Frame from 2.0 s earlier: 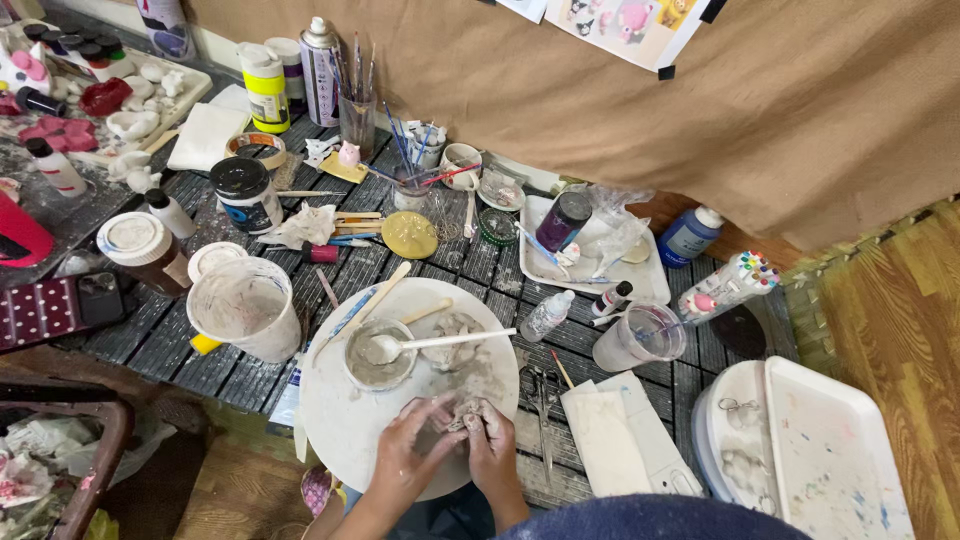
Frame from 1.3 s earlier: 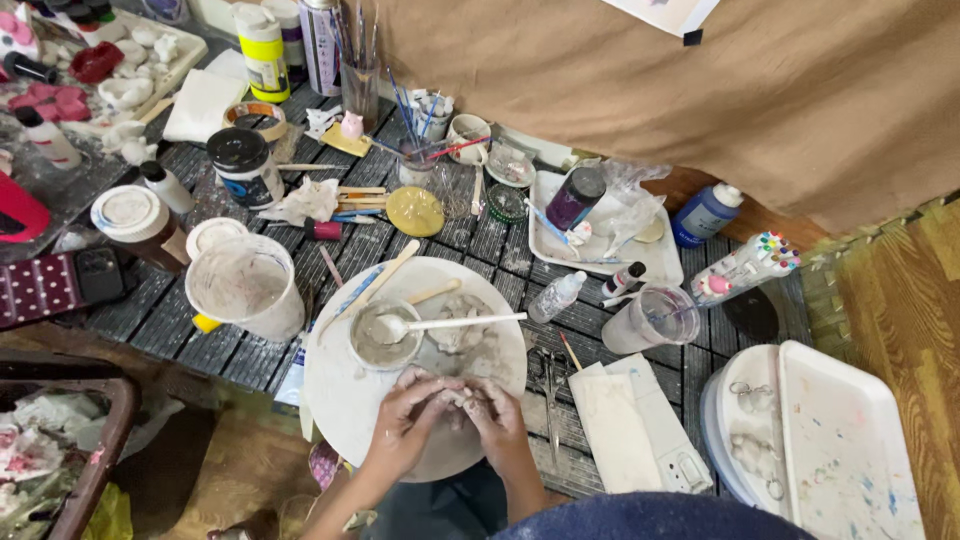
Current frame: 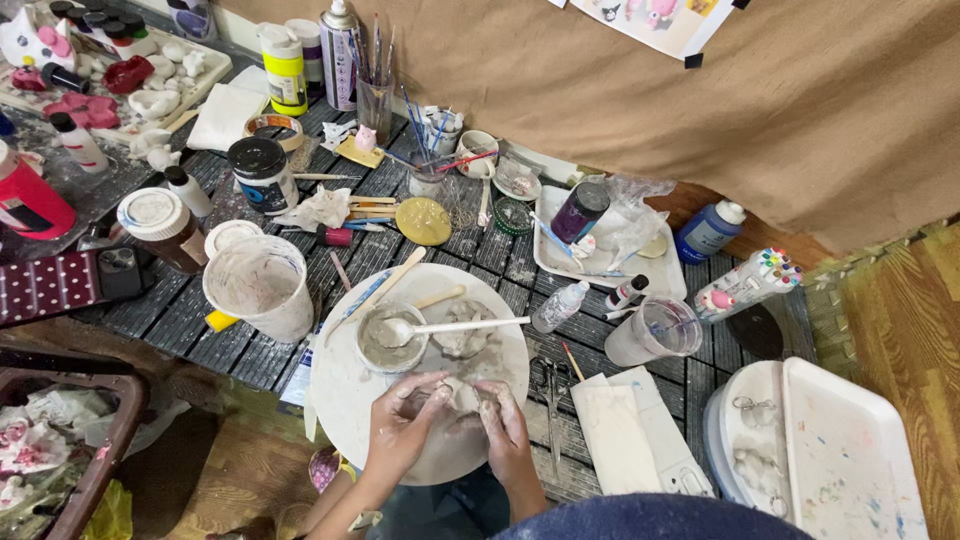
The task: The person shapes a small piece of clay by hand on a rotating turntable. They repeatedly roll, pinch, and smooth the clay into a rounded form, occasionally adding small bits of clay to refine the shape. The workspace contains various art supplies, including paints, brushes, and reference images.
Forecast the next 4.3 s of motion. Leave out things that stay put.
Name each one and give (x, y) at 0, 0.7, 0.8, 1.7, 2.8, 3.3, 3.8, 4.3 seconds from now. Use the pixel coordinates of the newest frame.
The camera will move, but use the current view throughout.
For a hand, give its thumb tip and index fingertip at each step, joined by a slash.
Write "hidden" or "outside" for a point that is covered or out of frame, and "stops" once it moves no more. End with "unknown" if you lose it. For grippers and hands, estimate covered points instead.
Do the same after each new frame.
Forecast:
left hand: (444, 397)/(445, 379) (471, 429)/(458, 404) (471, 434)/(459, 401) (459, 418)/(451, 394) (466, 425)/(464, 392) (452, 414)/(457, 391) (449, 408)/(453, 379) (486, 451)/(463, 373)
right hand: (486, 401)/(476, 384) (478, 403)/(471, 401) (479, 404)/(474, 399) (462, 419)/(466, 404) (477, 414)/(482, 383) (481, 412)/(482, 381) (481, 414)/(485, 406) (476, 433)/(482, 376)

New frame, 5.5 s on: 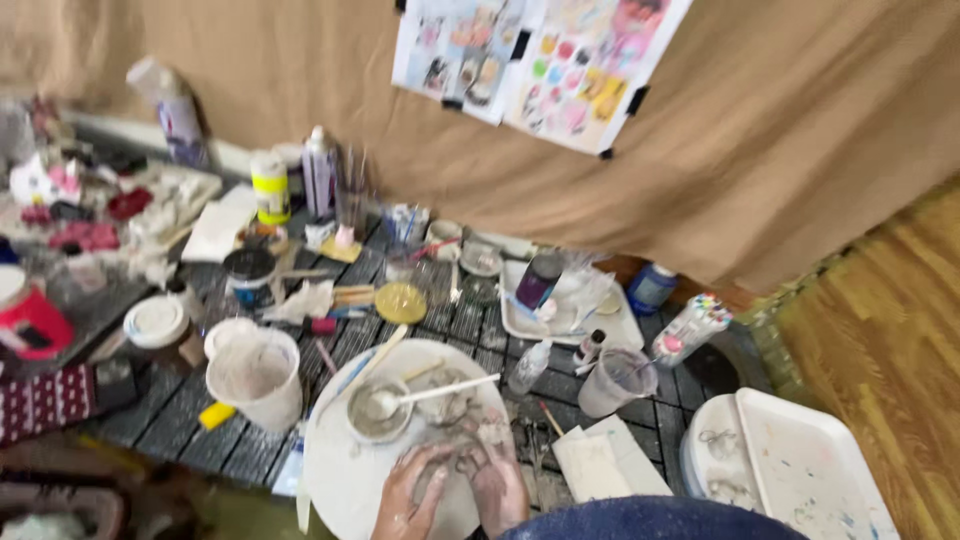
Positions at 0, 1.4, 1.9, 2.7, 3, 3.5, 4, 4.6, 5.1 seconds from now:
left hand: (443, 474)/(446, 450) (466, 445)/(475, 413) (492, 442)/(513, 415) (451, 428)/(486, 399) (419, 438)/(454, 397) (447, 449)/(458, 400) (440, 475)/(442, 413) (432, 462)/(452, 404) (462, 466)/(488, 414)
right hand: (505, 434)/(483, 437) (494, 444)/(498, 415) (498, 436)/(507, 408) (481, 461)/(496, 408) (468, 436)/(485, 397) (480, 441)/(487, 399) (488, 465)/(469, 398) (462, 438)/(469, 390) (495, 479)/(512, 412)

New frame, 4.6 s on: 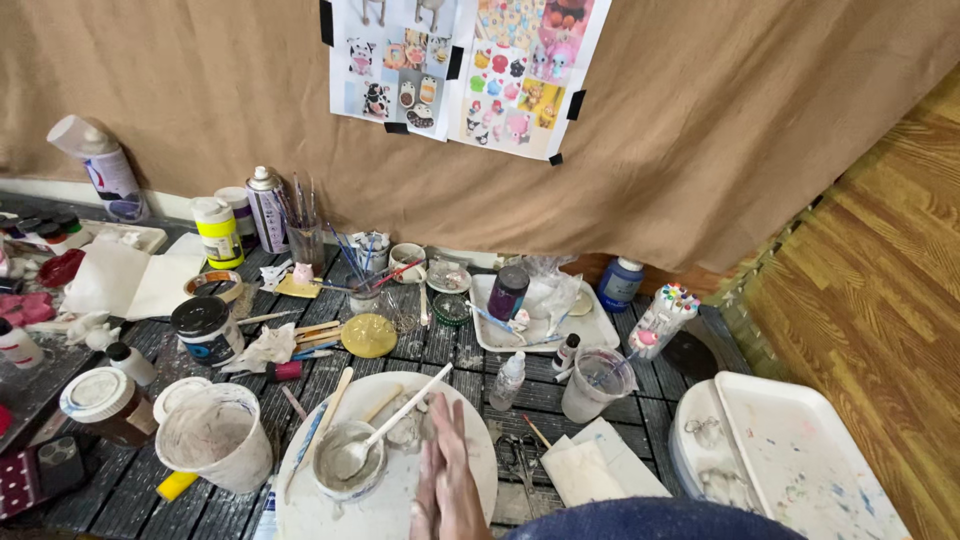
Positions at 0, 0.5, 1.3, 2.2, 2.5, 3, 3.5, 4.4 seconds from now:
small grey clay ball: hidden hidden hidden hidden hidden (482, 506) (462, 494) (431, 475)
left hand: (409, 496)/(427, 434) (442, 495)/(466, 438) (462, 477)/(483, 448) (435, 473)/(482, 431) (392, 465)/(449, 421) (486, 521)/(488, 470) (418, 484)/(411, 458) (432, 495)/(421, 455)
right hand: (436, 466)/(439, 415) (470, 501)/(483, 431) (490, 452)/(474, 411) (423, 500)/(457, 436) (431, 481)/(464, 416) (523, 438)/(514, 403) (446, 479)/(434, 460) (445, 480)/(444, 460)

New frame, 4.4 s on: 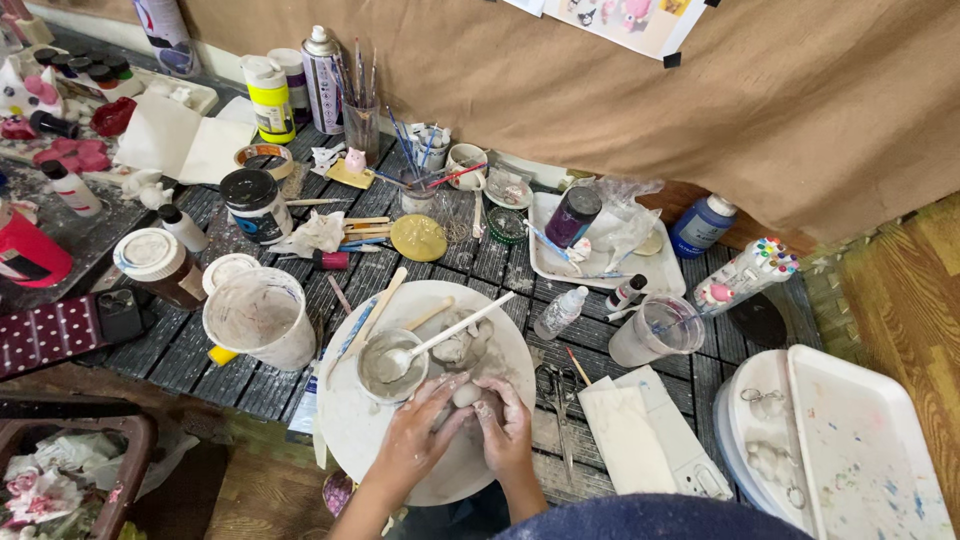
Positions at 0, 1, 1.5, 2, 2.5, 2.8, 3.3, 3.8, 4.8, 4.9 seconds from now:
small grey clay ball: (466, 396) (462, 397) (450, 409) (434, 408) hidden hidden hidden hidden hidden hidden
left hand: (467, 417)/(461, 378) (463, 419)/(460, 384) (465, 426)/(448, 387) (450, 417)/(452, 396) (432, 471)/(410, 469) (483, 463)/(480, 461) (478, 462)/(490, 439) (378, 434)/(388, 426) (346, 399)/(354, 393) (346, 399)/(356, 393)
right hand: (477, 401)/(478, 381) (475, 399)/(473, 383) (493, 395)/(503, 375) (465, 346)/(463, 320) (466, 406)/(459, 382) (501, 415)/(478, 377) (459, 389)/(464, 379) (494, 342)/(497, 332) (449, 413)/(485, 364) (451, 406)/(481, 368)

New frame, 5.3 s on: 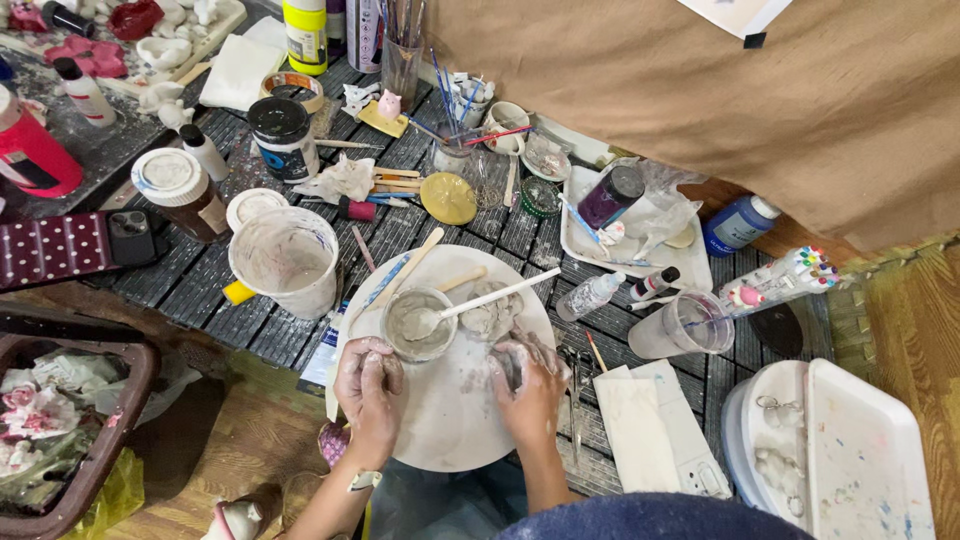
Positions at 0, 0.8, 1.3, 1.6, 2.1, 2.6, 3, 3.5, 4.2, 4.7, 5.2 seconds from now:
left hand: (376, 354)/(386, 351) (372, 354)/(381, 349) (373, 356)/(338, 313) (429, 389)/(427, 367) (533, 402)/(532, 356) (468, 364)/(502, 333) (419, 376)/(494, 329) (431, 366)/(493, 321) (452, 415)/(517, 345) (420, 380)/(468, 321) (458, 381)/(472, 322)
right hand: (491, 364)/(500, 349) (468, 330)/(491, 287) (486, 311)/(505, 281) (607, 368)/(583, 333) (571, 393)/(552, 344) (542, 393)/(568, 327) (458, 385)/(534, 329) (463, 343)/(508, 291) (497, 400)/(567, 355) (447, 365)/(494, 318) (523, 382)/(562, 331)

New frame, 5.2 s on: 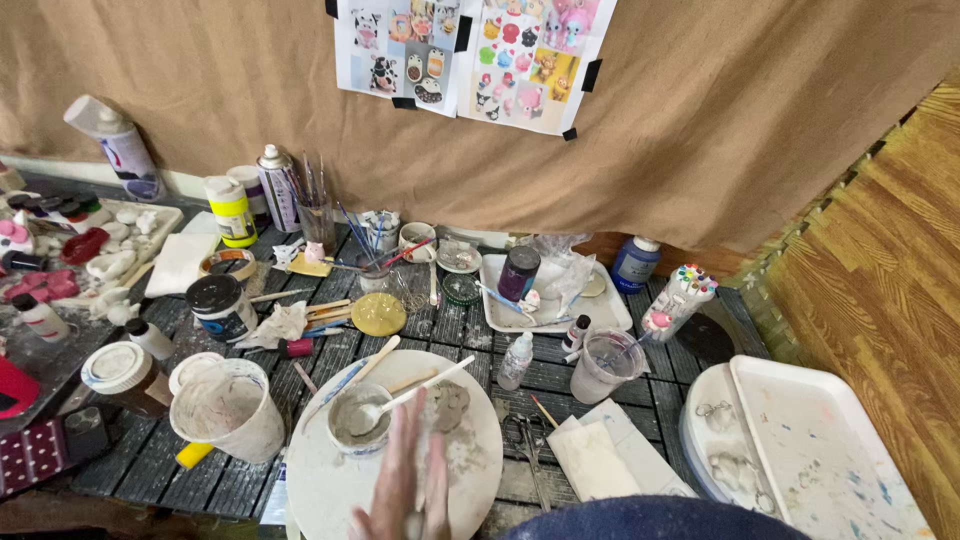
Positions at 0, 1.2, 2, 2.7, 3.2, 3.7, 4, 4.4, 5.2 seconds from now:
small grey clay ball: hidden (422, 451) (436, 454) stops
left hand: (394, 473)/(402, 413) (425, 469)/(409, 440) (428, 470)/(409, 428) (432, 473)/(420, 440) (433, 472)/(412, 436) (436, 480)/(424, 441) (433, 479)/(425, 439) (432, 479)/(427, 452) (434, 477)/(420, 445)
right hand: (444, 453)/(471, 397) (429, 469)/(432, 440) (441, 467)/(445, 441) (452, 454)/(444, 434) (443, 461)/(446, 444) (451, 467)/(453, 458) (446, 468)/(444, 453) (437, 472)/(444, 452) (447, 464)/(445, 446)

